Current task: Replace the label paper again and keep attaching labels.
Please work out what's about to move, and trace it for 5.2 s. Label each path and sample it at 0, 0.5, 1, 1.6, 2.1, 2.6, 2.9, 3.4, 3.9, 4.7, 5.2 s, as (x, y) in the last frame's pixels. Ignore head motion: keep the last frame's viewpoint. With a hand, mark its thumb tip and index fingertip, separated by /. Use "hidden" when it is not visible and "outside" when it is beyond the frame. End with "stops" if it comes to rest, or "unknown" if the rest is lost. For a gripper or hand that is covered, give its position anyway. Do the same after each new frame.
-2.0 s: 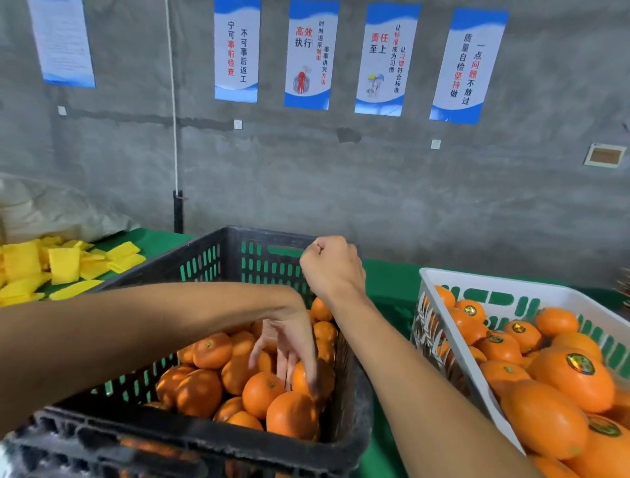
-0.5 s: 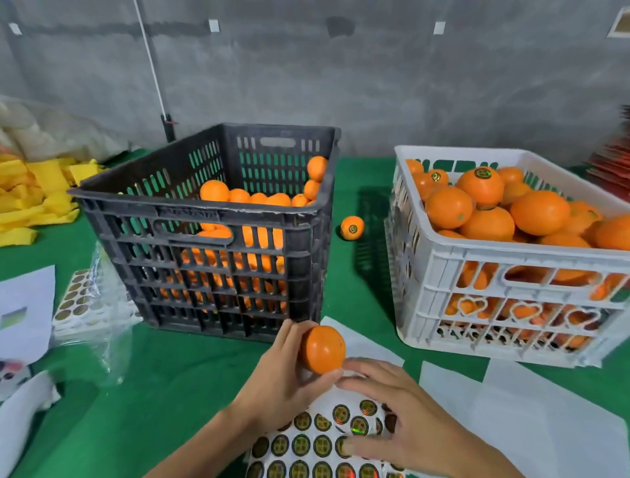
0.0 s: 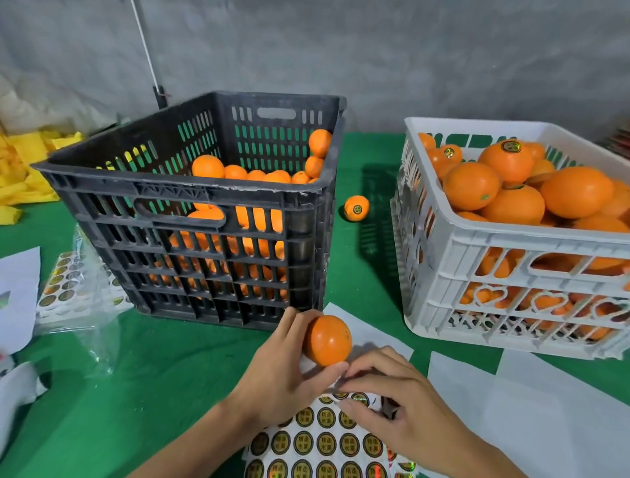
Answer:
round black and gold sticker: hidden hidden hidden hidden hidden hidden hidden hidden (350, 372) (365, 336) (341, 338)
right hand: (341, 400)/(334, 386) (340, 395)/(333, 393) (340, 410)/(346, 416) (338, 422)/(336, 408) (340, 435)/(326, 402) (333, 409)/(332, 399) (338, 405)/(334, 403) (339, 404)/(333, 405) (345, 380)/(349, 391) (368, 340)/(367, 342) (343, 374)/(341, 350)

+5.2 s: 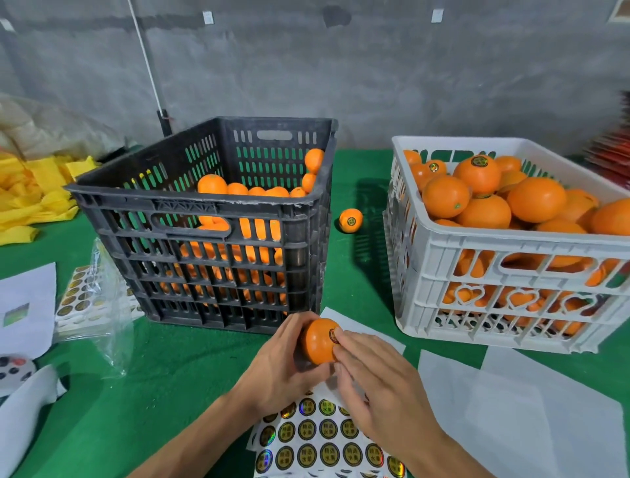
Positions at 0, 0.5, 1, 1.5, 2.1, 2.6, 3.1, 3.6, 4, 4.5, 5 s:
orange: (322, 341) (361, 294) (481, 114) hidden hidden hidden hidden hidden hidden hidden hidden
orange: hidden hidden hidden hidden hidden (288, 168) (368, 221) (332, 321) (339, 328) (352, 337) (352, 338)
round black and gold sticker: (335, 335) (374, 290) (499, 111) hidden hidden hidden hidden hidden hidden hidden hidden
round black and gold sticker: hidden hidden hidden hidden hidden hidden hidden hidden hidden (377, 378) (386, 338)
left hand: (338, 363)/(322, 320) (374, 320)/(354, 259) (484, 141)/(476, 74) (340, 128)/(353, 117) unknown
right hand: (337, 367)/(336, 346) (374, 302)/(373, 270) (522, 108)/(521, 83) (397, 192)/(379, 175) (319, 150)/(305, 202) (309, 157)/(286, 153) (353, 255)/(386, 185) (373, 421)/(358, 365) (367, 394)/(355, 373) (367, 387)/(361, 379) (387, 336)/(385, 338)

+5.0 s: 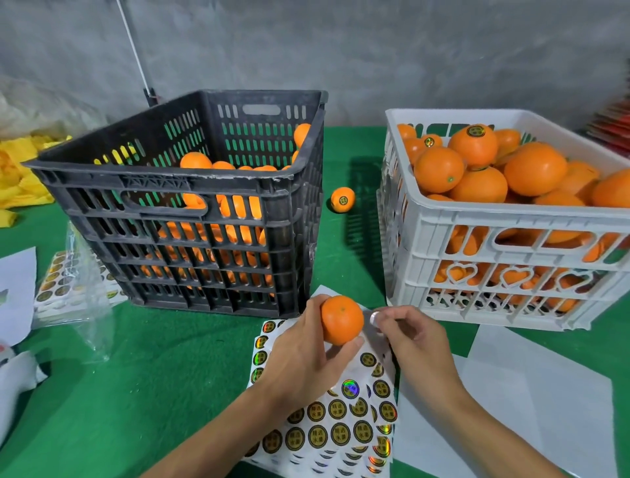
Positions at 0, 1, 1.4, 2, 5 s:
orange: (341, 319) (410, 161) hidden hidden hidden
left hand: (363, 340)/(335, 302) (438, 187)/(415, 136) (344, 103)/(338, 89) (197, 190)/(192, 168) unknown
right hand: (376, 317)/(375, 319) (415, 195)/(447, 129) (385, 88)/(391, 106) (240, 148)/(258, 149) (346, 300)/(348, 269)

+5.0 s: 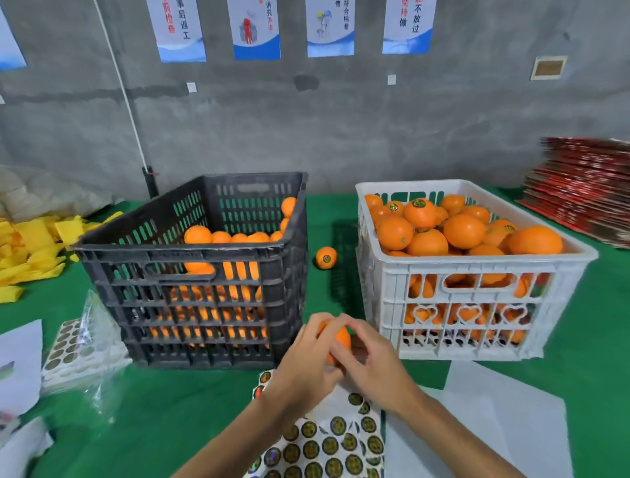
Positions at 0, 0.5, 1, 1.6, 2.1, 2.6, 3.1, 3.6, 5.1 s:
orange: (335, 342) (320, 356) (320, 357) (320, 358) (321, 360) (322, 359) (344, 230) hidden hidden
round black and gold sticker: hidden hidden hidden (349, 393) (355, 378) hidden hidden hidden hidden
right hand: (330, 343)/(331, 316) (342, 413)/(337, 383) (347, 392)/(340, 390) (349, 395)/(345, 395) (357, 372)/(355, 376) (342, 355)/(327, 347) (341, 247)/(353, 215) (364, 185)/(373, 169) (232, 175)/(243, 163)

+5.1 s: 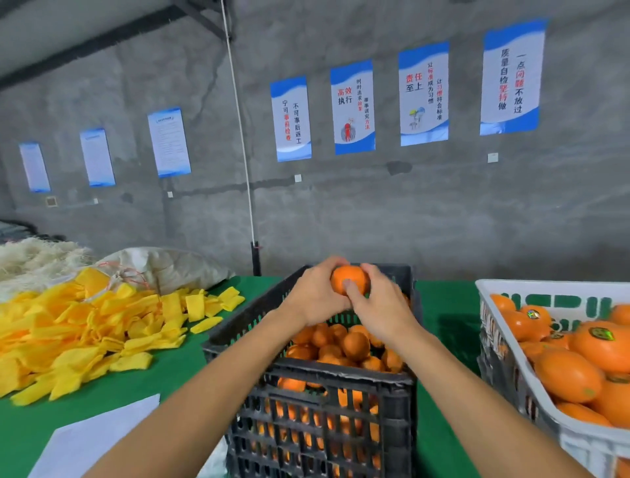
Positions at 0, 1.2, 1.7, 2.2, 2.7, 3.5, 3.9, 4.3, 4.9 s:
orange: (349, 281) outside outside outside outside (544, 280) (542, 303) (539, 324) (539, 324)
left hand: (352, 302)/(348, 267) outside outside outside outside (547, 325)/(548, 257) (435, 292)/(434, 269) unknown
right hand: (348, 281)/(357, 266) outside outside outside outside (568, 309)/(602, 263) (490, 313)/(492, 276) (349, 330)/(346, 306) (345, 337)/(347, 322)

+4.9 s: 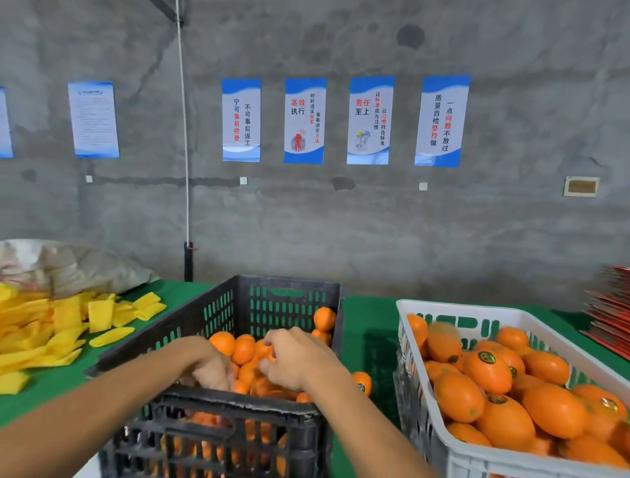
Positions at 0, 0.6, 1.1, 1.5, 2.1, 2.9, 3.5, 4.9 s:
orange: hidden (365, 368) outside outside outside outside outside outside
left hand: (212, 430)/(216, 419) (385, 405)/(369, 332) outside outside outside outside outside outside
right hand: (263, 359)/(268, 342) (355, 397)/(381, 334) outside outside outside outside outside outside

